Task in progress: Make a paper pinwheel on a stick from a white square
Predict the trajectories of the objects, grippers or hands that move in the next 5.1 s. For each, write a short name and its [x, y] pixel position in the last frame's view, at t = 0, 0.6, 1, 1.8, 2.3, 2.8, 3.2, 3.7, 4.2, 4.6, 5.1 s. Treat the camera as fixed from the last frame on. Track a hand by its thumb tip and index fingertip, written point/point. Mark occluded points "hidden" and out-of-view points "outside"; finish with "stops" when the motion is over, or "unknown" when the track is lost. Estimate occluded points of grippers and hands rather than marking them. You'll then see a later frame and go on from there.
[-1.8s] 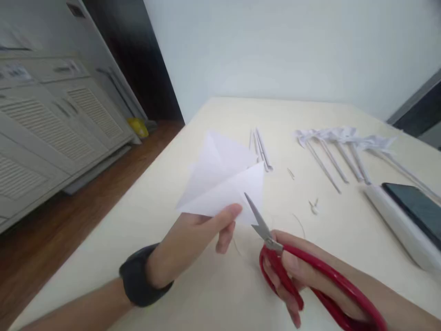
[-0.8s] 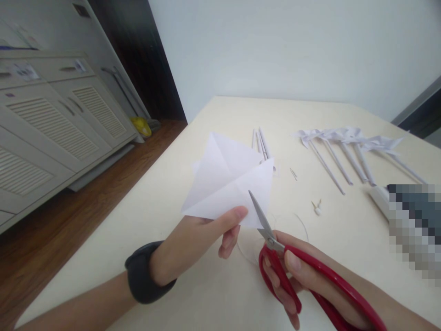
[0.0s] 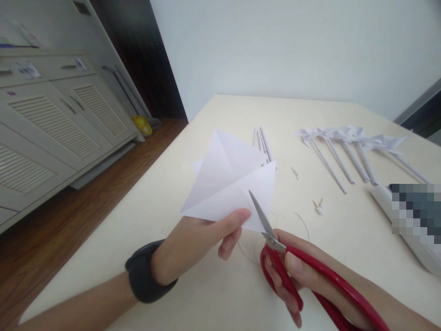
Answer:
creased white paper square: [234, 180] [234, 182] [232, 185] [234, 183] [234, 185] [236, 186] [239, 186] [246, 188] [244, 187] [248, 191] [250, 193]
red-handled scissors: [291, 259] [290, 258] [293, 257] [292, 258] [292, 257] [292, 256] [296, 255] [301, 255] stops
left hand: [246, 211]/[226, 251] [247, 210]/[227, 249] [244, 213]/[225, 252] [244, 213]/[223, 251] [246, 216]/[223, 254] [247, 220]/[224, 258] [245, 214]/[225, 251] [234, 204]/[221, 234] [232, 205]/[220, 234] [235, 207]/[220, 239] [237, 210]/[220, 242]
right hand: [281, 255]/[275, 282] [280, 252]/[280, 275] [282, 248]/[280, 273] [281, 255]/[287, 283] [278, 253]/[282, 278] [282, 249]/[287, 280] [280, 248]/[286, 269] [285, 240]/[304, 282] [287, 246]/[298, 278] [286, 242]/[296, 275] [287, 244]/[293, 278]

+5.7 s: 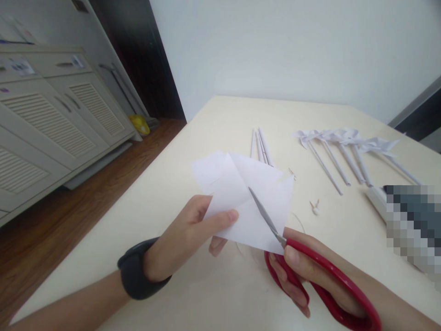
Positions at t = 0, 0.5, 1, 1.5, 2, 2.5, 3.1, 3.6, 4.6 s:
creased white paper square: [249, 199] [252, 203] [254, 206] [253, 207] [252, 215] [237, 183] [227, 161] [232, 179] [229, 182]
left hand: [236, 214]/[216, 247] [239, 219]/[220, 249] [241, 222]/[222, 253] [242, 222]/[222, 254] [242, 212]/[249, 219] [227, 190]/[224, 206] [230, 190]/[231, 214] [247, 215]/[245, 245] [245, 214]/[244, 243]
right hand: [280, 245]/[285, 276] [281, 244]/[279, 276] [279, 247]/[284, 276] [278, 245]/[279, 274] [277, 261]/[286, 281] [290, 254]/[290, 280] [291, 259]/[287, 286] [282, 254]/[274, 280] [279, 255]/[281, 281]

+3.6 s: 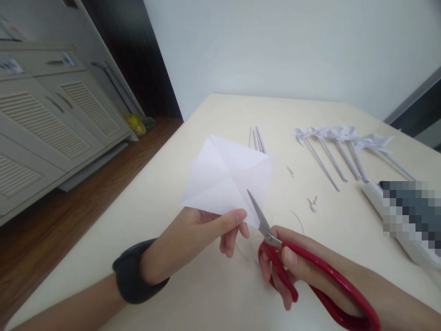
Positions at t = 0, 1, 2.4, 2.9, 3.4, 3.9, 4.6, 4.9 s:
creased white paper square: [229, 177] [227, 180] [234, 184] [237, 182] [242, 190] [242, 188] [246, 196] [247, 197]
left hand: [245, 213]/[243, 243] [243, 213]/[243, 241] [247, 220]/[247, 252] [240, 212]/[236, 247] [227, 204]/[215, 239] [228, 203]/[214, 232] [233, 210]/[217, 243] [233, 209]/[215, 243]
right hand: [281, 251]/[273, 277] [278, 253]/[280, 278] [276, 246]/[276, 269] [273, 253]/[277, 274] [281, 242]/[286, 275] [280, 242]/[285, 278] [280, 237]/[281, 282] [279, 236]/[279, 281]

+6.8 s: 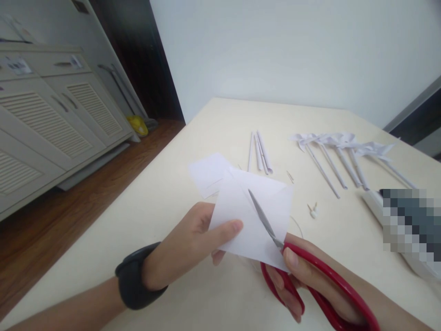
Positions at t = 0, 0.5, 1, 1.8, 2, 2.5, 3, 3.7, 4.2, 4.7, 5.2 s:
creased white paper square: [251, 212] [251, 218] [239, 184] [220, 160] [232, 171] [234, 181] [227, 181] stops
red-handled scissors: [290, 258] [293, 261] [296, 258] [289, 265] stops
left hand: [242, 224]/[227, 254] [232, 208]/[231, 225] [215, 186]/[205, 211] [225, 191]/[229, 217] [234, 202]/[237, 239] [244, 217]/[238, 240] [244, 215]/[220, 255] [243, 218]/[230, 252] [244, 217]/[230, 250] [244, 218]/[235, 247] [241, 217]/[232, 247]
right hand: [284, 250]/[286, 289] [283, 255]/[284, 279] [286, 241]/[281, 278] [280, 265]/[284, 282] [276, 273]/[280, 283] [277, 259]/[279, 278] [276, 258]/[277, 277] [275, 257]/[277, 277] [275, 258]/[279, 281] [276, 266]/[286, 289] [276, 263]/[288, 285]

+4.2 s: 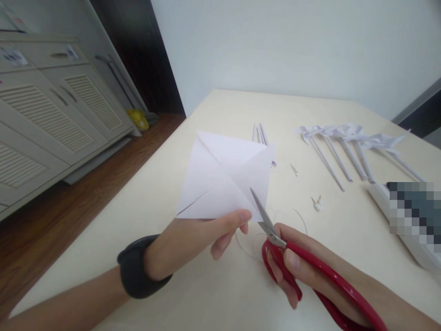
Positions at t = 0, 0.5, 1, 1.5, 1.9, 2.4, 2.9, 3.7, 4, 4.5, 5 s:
creased white paper square: [228, 176] [228, 175] [229, 176] [226, 175] [227, 175] [228, 176] [229, 170] [231, 174] [229, 175] [234, 179] [234, 182]
left hand: [247, 209]/[233, 241] [247, 210]/[238, 238] [244, 208]/[235, 238] [244, 206]/[239, 232] [246, 208]/[237, 237] [246, 210]/[236, 238] [243, 204]/[235, 238] [243, 209]/[235, 239] [243, 209]/[236, 241] [248, 215]/[242, 247] [247, 216]/[240, 249]
right hand: [278, 250]/[282, 272] [280, 257]/[289, 279] [280, 254]/[291, 276] [280, 253]/[290, 270] [280, 250]/[289, 275] [278, 262]/[287, 277] [275, 253]/[290, 268] [279, 250]/[289, 273] [280, 248]/[288, 283] [278, 251]/[286, 278] [282, 257]/[281, 273]

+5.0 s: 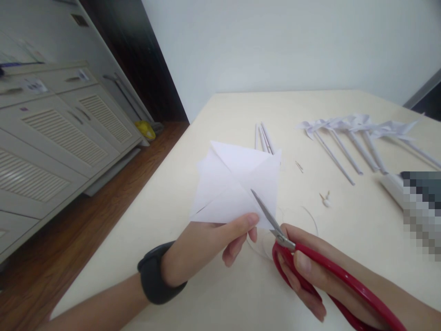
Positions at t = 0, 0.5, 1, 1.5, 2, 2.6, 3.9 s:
creased white paper square: [239, 183] [240, 182] [239, 182] [245, 178] [250, 183] [250, 182] [256, 189]
left hand: [254, 215]/[250, 247] [253, 216]/[248, 248] [253, 216]/[251, 246] [247, 203]/[241, 244] [251, 210]/[233, 254] [253, 210]/[241, 250] [256, 219]/[237, 260]
right hand: [290, 253]/[292, 269] [288, 256]/[296, 277] [283, 255]/[291, 274] [287, 252]/[296, 267] [292, 240]/[294, 276] [295, 240]/[302, 284] [291, 240]/[297, 278]

